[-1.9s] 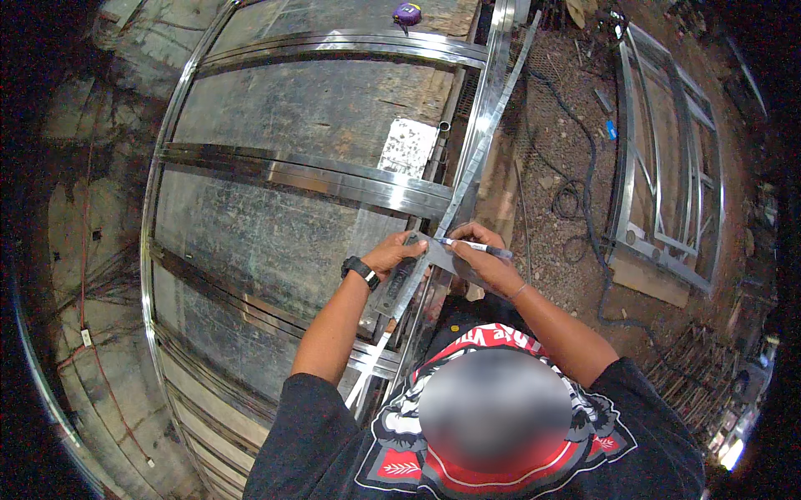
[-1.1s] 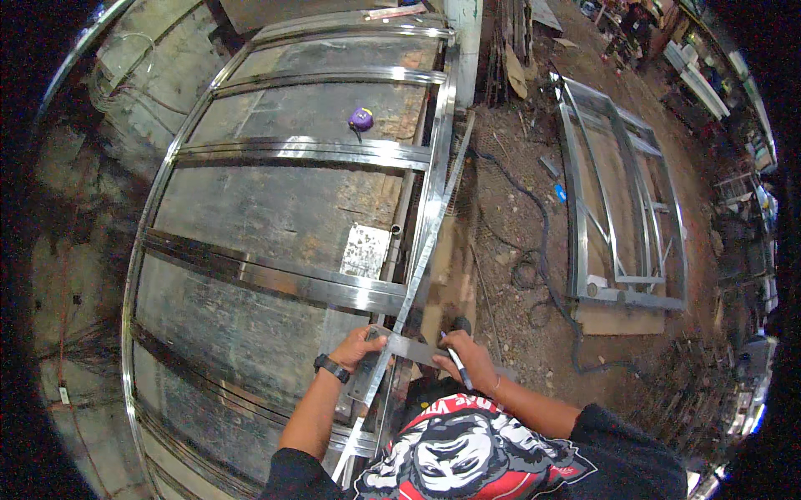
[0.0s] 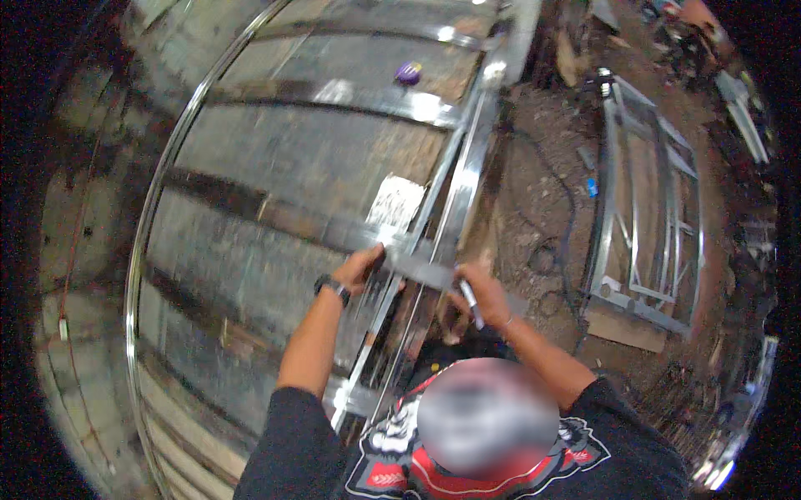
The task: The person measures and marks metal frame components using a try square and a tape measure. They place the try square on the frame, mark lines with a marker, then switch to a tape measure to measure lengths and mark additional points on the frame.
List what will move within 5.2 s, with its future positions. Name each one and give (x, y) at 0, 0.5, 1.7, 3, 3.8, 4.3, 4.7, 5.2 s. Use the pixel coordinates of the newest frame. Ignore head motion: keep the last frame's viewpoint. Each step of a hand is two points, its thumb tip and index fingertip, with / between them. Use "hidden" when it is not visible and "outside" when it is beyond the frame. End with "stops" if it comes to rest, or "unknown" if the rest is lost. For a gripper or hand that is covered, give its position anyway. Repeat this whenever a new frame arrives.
steel try square: (419, 270) (425, 287) (422, 293) (414, 294) (419, 292) (415, 304) (413, 312) (410, 314)
white marker pen: (469, 301) (476, 314) (469, 317) (442, 279) (466, 309) (465, 325) (459, 336) (457, 337)
long thin metal strip: (384, 304) (382, 321) (385, 315) (384, 316) (385, 318) (381, 326) (379, 333) (377, 335)
left hand: (383, 245)/(396, 257) (364, 263)/(381, 279) (393, 283)/(396, 284) (394, 287)/(394, 286) (393, 286)/(395, 289) (385, 294)/(397, 290) (380, 304)/(392, 291) (376, 294)/(390, 291)
right hand: (453, 297)/(457, 278) (456, 314)/(462, 294) (451, 318)/(458, 297) (416, 277)/(418, 273) (446, 307)/(456, 285) (448, 321)/(454, 303) (442, 328)/(448, 311) (441, 331)/(448, 313)

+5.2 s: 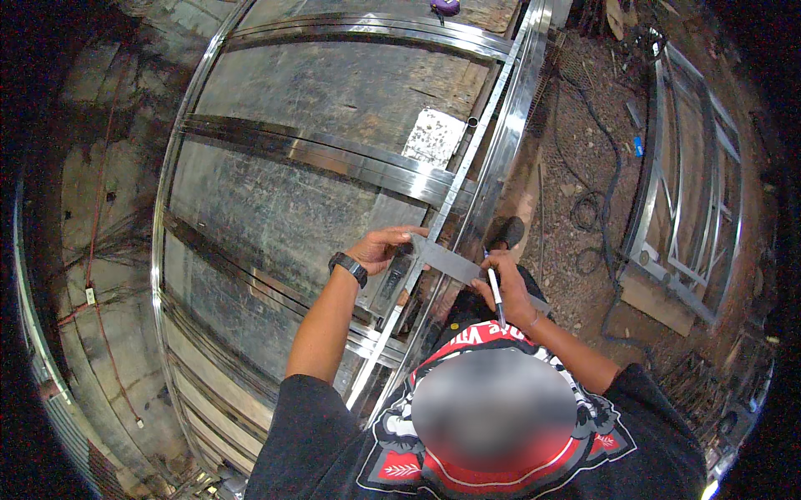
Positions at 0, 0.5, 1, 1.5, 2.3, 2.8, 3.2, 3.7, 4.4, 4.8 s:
steel try square: (447, 261) (453, 251) (455, 250) (456, 248) (442, 245) (447, 245) (452, 252) (448, 258) stops
white marker pen: (496, 291) (503, 277) (504, 276) (506, 274) (472, 242) (486, 254) (501, 281) (498, 287) stops
left hand: (409, 237)/(426, 234) (425, 238)/(427, 237) (425, 235)/(427, 237) (426, 235)/(428, 237) (427, 236)/(428, 237) (426, 236)/(428, 237) (422, 243)/(428, 238) (416, 253)/(427, 243) (422, 246)/(424, 245) (422, 245)/(423, 244)
right hand: (478, 283)/(488, 264) (484, 269)/(495, 250) (485, 267)/(497, 247) (487, 264)/(495, 244) (452, 240)/(450, 230) (466, 249)/(467, 234) (484, 270)/(494, 253) (482, 277)/(490, 262) stops

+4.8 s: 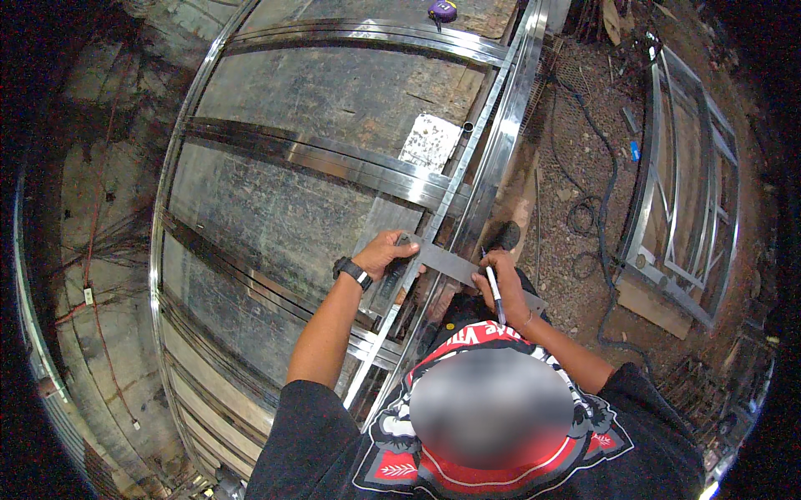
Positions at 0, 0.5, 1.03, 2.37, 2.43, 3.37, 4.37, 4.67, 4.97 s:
steel try square: (446, 262) (446, 263) (448, 265) (486, 327) (486, 327) (470, 311) (526, 245) stops
white marker pen: (494, 289) (495, 290) (494, 293) (554, 302) (554, 300) (532, 269) (574, 200) (570, 200) (567, 206)
long thin metal strip: (407, 281) (406, 281) (403, 281) (390, 296) stops
left hand: (418, 247)/(420, 246) (419, 247)/(419, 245) (418, 247)/(420, 246) outside outside unknown
right hand: (477, 277)/(486, 263) (478, 277)/(486, 263) (479, 279)/(486, 263) (531, 300)/(529, 289) (532, 299)/(528, 289) (511, 272)/(506, 263) (553, 206)/(547, 197) (552, 206)/(547, 196) (551, 212)/(544, 200)

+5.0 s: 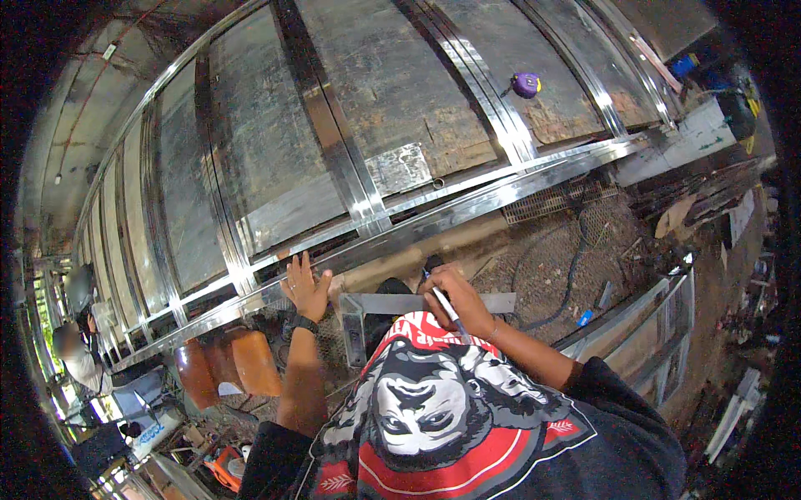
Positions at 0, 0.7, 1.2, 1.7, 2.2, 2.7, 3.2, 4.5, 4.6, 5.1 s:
steel try square: (392, 302) (392, 302) (392, 303) (393, 301) (395, 301) (395, 300) (427, 187) (422, 100) stops
white marker pen: (446, 305) (452, 303) (450, 304) (450, 303) (445, 302) (453, 301) (514, 202) (532, 101) (529, 99) (527, 190)
purple and yellow tape measure: (526, 85) (526, 85) (526, 85) (526, 85) (526, 85) (526, 85) (526, 85) (522, 91) (519, 90) (486, 176)
long thin metal strip: (298, 247) (298, 247) (298, 247) (298, 247) (298, 247) (298, 247) (309, 251) (335, 238) (336, 239) (348, 224)
right hand: (430, 297)/(431, 284) (434, 296)/(436, 285) (431, 297)/(434, 285) (431, 295)/(433, 283) (430, 295)/(431, 283) (436, 293)/(438, 282) (488, 190)/(495, 177) (522, 100)/(525, 79) (522, 98)/(525, 77) (495, 198)/(505, 167)

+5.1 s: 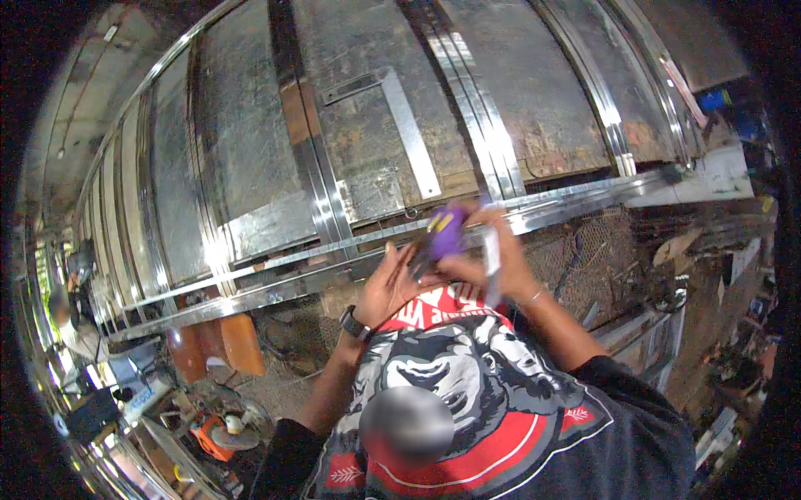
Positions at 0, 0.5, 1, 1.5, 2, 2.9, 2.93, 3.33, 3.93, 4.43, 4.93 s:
white marker pen: (491, 250) (459, 288) (459, 297) (499, 220) (481, 208) (484, 203) (484, 202) (430, 207) (414, 219) (412, 220) (383, 229)
purple and yellow tape measure: (446, 232) (413, 302) (430, 302) (361, 245) (367, 231) (367, 233) (367, 233) (309, 236) (300, 248) (300, 248) (273, 252)
left hand: (394, 247)/(432, 243) (414, 295)/(421, 280) (439, 309)/(429, 296) (382, 248)/(364, 248) (386, 230)/(367, 228) (383, 232)/(365, 229) (383, 232)/(365, 229) (328, 236)/(312, 235) (319, 247)/(306, 243) (319, 246)/(306, 243) (294, 248)/(281, 246)
right hand: (454, 253)/(472, 221) (433, 287)/(439, 271) (442, 303)/(444, 280) (472, 224)/(480, 211) (464, 207)/(465, 197) (462, 206)/(468, 196) (461, 205)/(467, 194) (409, 208)/(413, 198) (395, 221)/(395, 211) (394, 221)/(394, 213) (364, 225)/(366, 218)

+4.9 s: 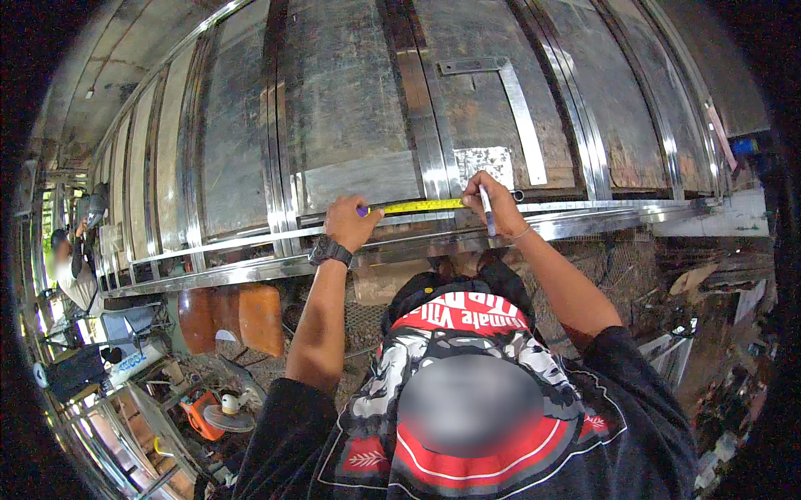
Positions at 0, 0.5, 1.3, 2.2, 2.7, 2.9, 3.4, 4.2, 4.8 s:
white marker pen: (487, 207) (482, 206) (487, 278) (429, 225) (426, 221) (427, 217) (420, 220) (515, 253) (586, 484)
purple and yellow tape measure: (363, 211) (360, 213) (424, 311) (308, 228) (329, 233) (332, 234) (335, 236) (329, 233) (324, 236)
long thin metal strip: (390, 220) (390, 220) (390, 220) (348, 227) (373, 225) (375, 225) (376, 224) (375, 221) (369, 223)
left hand: (381, 213)/(363, 209) (376, 216)/(359, 213) (439, 310)/(431, 302) (316, 228)/(319, 222) (356, 228)/(360, 218) (360, 227)/(360, 222) (362, 226)/(358, 223) (359, 225)/(353, 221) (357, 222)/(349, 219)
right hand: (467, 201)/(472, 193) (460, 200)/(464, 193) (457, 272)/(461, 260) (416, 203)/(417, 209) (418, 197)/(413, 208) (413, 201)/(412, 205) (413, 211)/(411, 208) (522, 223)/(535, 223) (573, 440)/(621, 446)

